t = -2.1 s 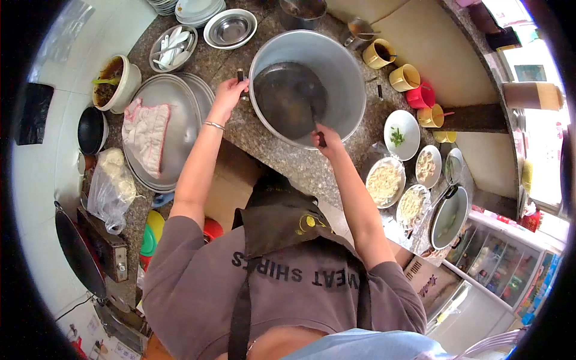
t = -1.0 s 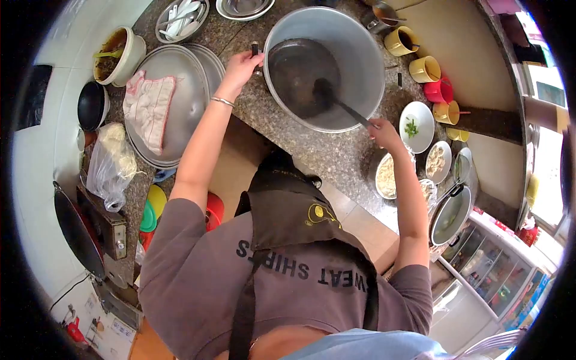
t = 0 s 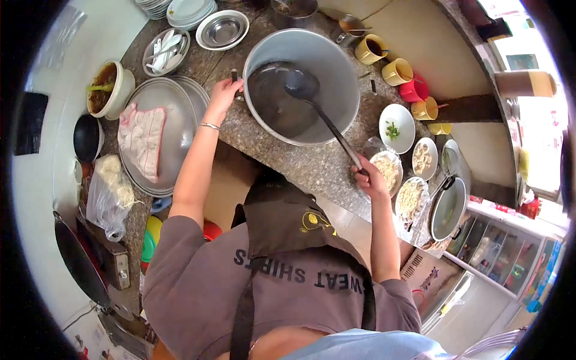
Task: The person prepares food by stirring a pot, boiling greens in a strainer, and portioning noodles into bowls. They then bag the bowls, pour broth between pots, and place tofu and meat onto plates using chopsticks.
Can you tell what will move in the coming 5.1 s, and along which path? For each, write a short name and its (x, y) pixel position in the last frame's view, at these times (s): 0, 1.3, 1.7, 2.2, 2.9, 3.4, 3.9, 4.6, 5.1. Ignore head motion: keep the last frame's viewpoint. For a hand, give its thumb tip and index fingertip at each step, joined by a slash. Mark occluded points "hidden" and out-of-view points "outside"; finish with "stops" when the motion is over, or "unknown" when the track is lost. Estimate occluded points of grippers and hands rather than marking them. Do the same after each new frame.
long black ladle: (324, 117) (427, 234) (364, 133) (324, 110) (335, 129) (403, 207) (410, 229) (429, 239) (453, 188)
left hand: (243, 80)/(242, 88) (243, 81)/(241, 85) (244, 82)/(244, 85) (243, 81)/(243, 89) (241, 82)/(240, 89) (242, 91)/(236, 89) (291, 176)/(282, 164) (327, 199)/(321, 190) (347, 187)/(345, 181)
right hand: (365, 160)/(356, 154) (385, 289)/(398, 286) (371, 204)/(375, 191) (334, 132)/(336, 126) (368, 196)/(363, 184) (392, 276)/(397, 264) (398, 290)/(403, 279) (407, 294)/(416, 288) (433, 226)/(443, 221)

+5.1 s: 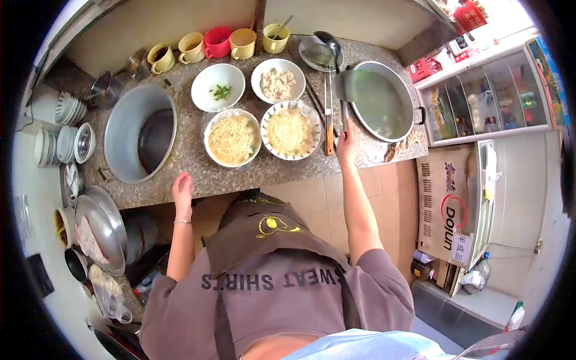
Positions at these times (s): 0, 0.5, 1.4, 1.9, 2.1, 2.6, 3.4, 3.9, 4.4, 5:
long black ladle: (339, 76) (337, 102) stops
wire strainer with wooden handle: (328, 90) (328, 86) (383, 109) (407, 120) (413, 115) (416, 122) (390, 132) (397, 127) (386, 117) (390, 112)
bunch of leafy greens: hidden (370, 80) (376, 92) (400, 99) (408, 89) (416, 95) (384, 117) (392, 109) (371, 97) (372, 92)
left hand: (187, 178)/(187, 174) (234, 194)/(232, 192) (296, 212)/(292, 210) (302, 200)/(297, 199) (305, 199)/(301, 197) (297, 208)/(292, 206) (280, 236)/(277, 234) (280, 229)/(277, 227) (288, 239)/(284, 237) (342, 225)/(337, 225)
right hand: (343, 133)/(348, 118) (326, 130)/(335, 110) (389, 130)/(386, 127) (424, 145)/(421, 146) (428, 145)/(424, 145) (428, 151)/(425, 150) (402, 147)/(399, 148) (404, 147)/(401, 147) (403, 135)/(401, 135) (404, 129)/(402, 129)

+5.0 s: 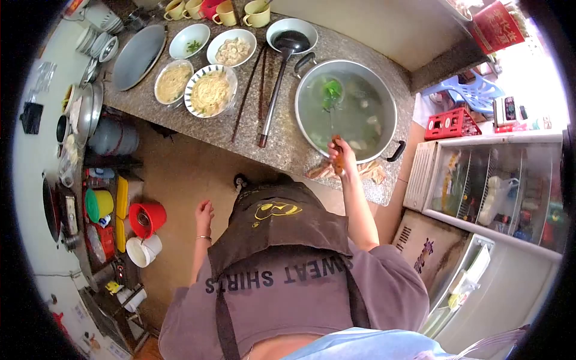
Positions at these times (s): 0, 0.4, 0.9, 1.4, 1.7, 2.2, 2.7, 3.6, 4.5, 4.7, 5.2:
wire strainer with wooden handle: (332, 115) (362, 128) (348, 136) (334, 135) (241, 114) (306, 105) (375, 146) (350, 140) (371, 131) (368, 140) (356, 149)
bunch of leafy greens: (331, 90) (358, 91) (351, 95) (343, 97) (247, 56) (208, 92) stops
bunch of leafy greens: hidden hidden hidden hidden hidden hidden hidden hidden (354, 115) (344, 125) (335, 148)
left hand: (210, 202)/(210, 201) (210, 195)/(211, 194) (190, 198)/(190, 196) (179, 197)/(179, 195) (178, 202)/(179, 201) (181, 202)/(182, 200) (220, 190)/(219, 189) (236, 213)/(235, 211) stops
right hand: (337, 142)/(335, 140) (362, 170)/(361, 163) (353, 176)/(348, 173) (335, 166)/(332, 162) (251, 176)/(262, 151) (299, 161)/(313, 141) (385, 196)/(388, 181) (386, 159)/(379, 162) (400, 170)/(392, 162) (398, 180)/(393, 167) (394, 172)/(388, 173)

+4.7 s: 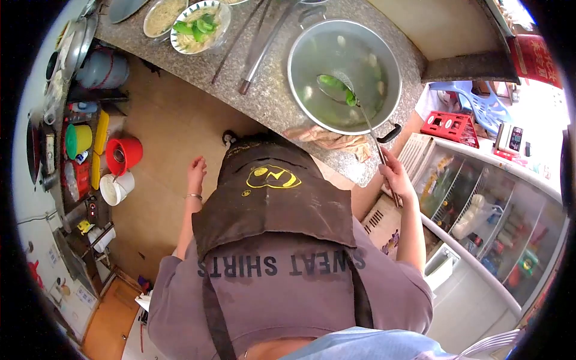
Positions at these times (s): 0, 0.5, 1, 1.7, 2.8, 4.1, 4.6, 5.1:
wire strainer with wooden handle: (362, 112) (345, 118) (368, 91) (355, 91) (378, 105) (155, 40) (307, 59) (356, 86)
bunch of leafy greens: (338, 88) (322, 111) (353, 62) (342, 65) (371, 70) (165, 14) stops
left hand: (202, 159)/(203, 157) (202, 160)/(202, 159) (203, 154)/(204, 152) (200, 160)/(200, 159) (202, 157)/(202, 155) (138, 138)/(139, 137) (147, 132)/(149, 132) (173, 114)/(174, 112)
right hand: (383, 167)/(381, 150) (382, 156)/(375, 155) (372, 130)/(367, 124) (351, 127)/(347, 121) (384, 145)/(379, 141) (161, 72)/(166, 50) (269, 111)/(292, 100) (329, 103)/(335, 98)

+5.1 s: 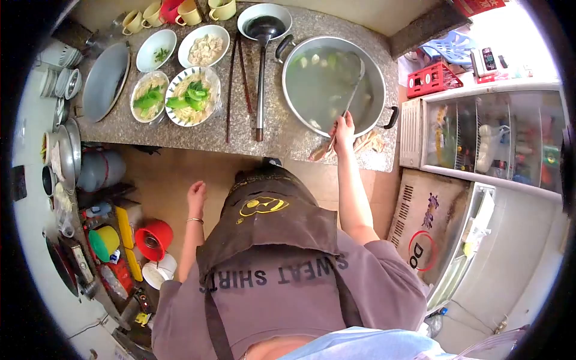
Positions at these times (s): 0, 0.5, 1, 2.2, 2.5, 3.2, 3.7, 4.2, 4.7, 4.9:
wire strainer with wooden handle: (353, 94) (358, 96) (353, 87) (371, 108) (374, 103) (364, 101) (331, 96) (333, 109) (306, 114) (325, 117)
small bunch of leafy greens: hidden hidden hidden (360, 70) (360, 70) (360, 70) (360, 70) (333, 78) (308, 87) (326, 81)
left hand: (204, 185)/(203, 182) (213, 199)/(213, 199) (213, 198)/(212, 196) (217, 198)/(216, 197) (218, 194)/(216, 193) (219, 201)/(218, 199) (213, 203)/(212, 202) (186, 204)/(187, 202) (170, 215)/(170, 212) (169, 210)/(169, 208)
right hand: (339, 118)/(341, 111) (357, 130)/(355, 125) (344, 128)/(351, 114) (359, 141)/(359, 135) (363, 131)/(363, 125) (365, 126)/(361, 125) (344, 114)/(339, 115) (326, 129)/(325, 129) (309, 139)/(307, 137) (314, 152)/(323, 138)

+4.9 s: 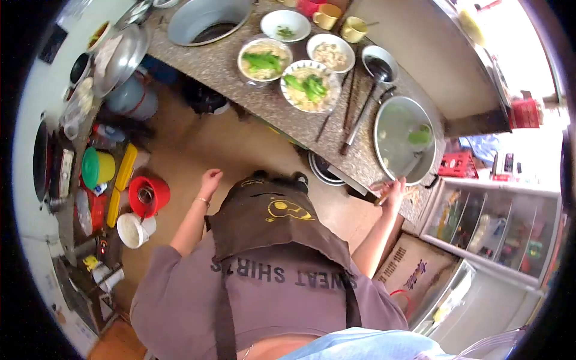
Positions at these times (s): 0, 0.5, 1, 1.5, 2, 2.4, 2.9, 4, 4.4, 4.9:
wire strainer with wooden handle: (412, 160) (407, 167) (301, 73) (400, 117) (424, 158) (424, 142) (421, 135) (423, 150) (412, 141) (435, 159)
small bunch of leafy greens: (419, 136) (410, 148) (293, 40) (267, 50) stops
green vegetable leaf: hidden hidden hidden hidden (410, 109) (410, 109) (410, 109) (408, 129) (405, 122) (427, 133)
left hand: (221, 173)/(220, 171) (216, 171)/(215, 169) (213, 169)/(212, 167) (222, 178)/(221, 177) (277, 161)/(275, 159) (278, 180)/(274, 179) (287, 175)/(283, 173) (291, 177)/(288, 176) (293, 173)/(288, 172) (288, 173)/(286, 173)
right hand: (395, 181)/(401, 174) (406, 182)/(404, 181) (304, 129)/(313, 106) (374, 161)/(389, 150) (409, 178)/(414, 174) (415, 164)/(413, 161) (422, 161)/(420, 159) (426, 182)/(423, 180) (411, 158)/(408, 158) (429, 188)/(428, 182)

